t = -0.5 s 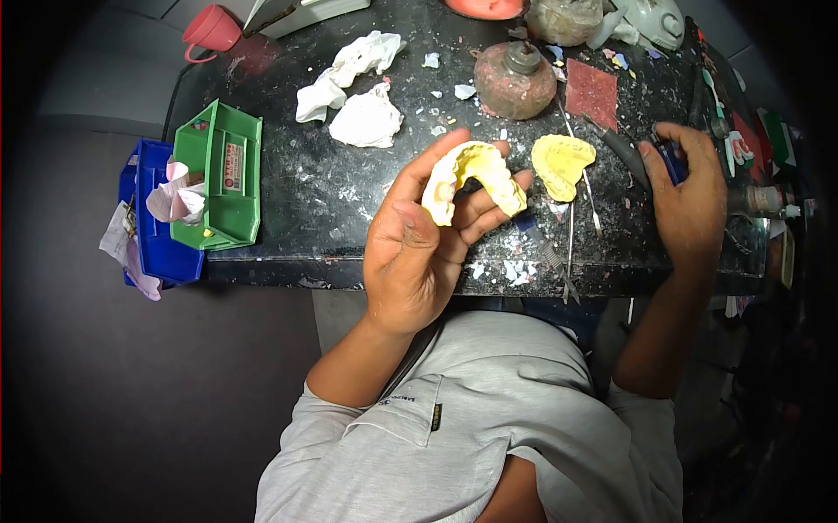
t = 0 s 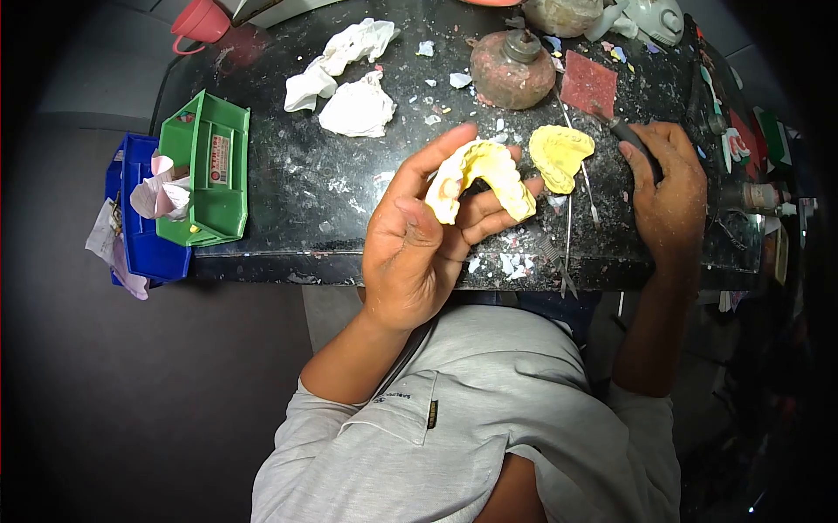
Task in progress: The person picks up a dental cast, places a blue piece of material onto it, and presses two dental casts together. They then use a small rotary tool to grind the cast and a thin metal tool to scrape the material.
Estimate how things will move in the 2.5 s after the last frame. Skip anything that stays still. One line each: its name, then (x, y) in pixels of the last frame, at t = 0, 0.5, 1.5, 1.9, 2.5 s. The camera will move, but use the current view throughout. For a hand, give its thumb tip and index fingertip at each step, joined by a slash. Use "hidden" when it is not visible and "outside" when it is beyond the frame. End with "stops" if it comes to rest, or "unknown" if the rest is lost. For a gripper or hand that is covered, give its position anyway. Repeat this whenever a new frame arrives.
yellow horseshoe-shaped dental cast: (478, 167) (467, 180) (466, 185) stops
dark-handled metal scraping knife: (631, 140) (508, 208) (488, 209) stops
left hand: (390, 194)/(464, 126) (422, 217)/(455, 130) (426, 233)/(474, 142) stops
right hand: (628, 149)/(636, 133) (547, 232)/(508, 173) (545, 233)/(487, 181) stops

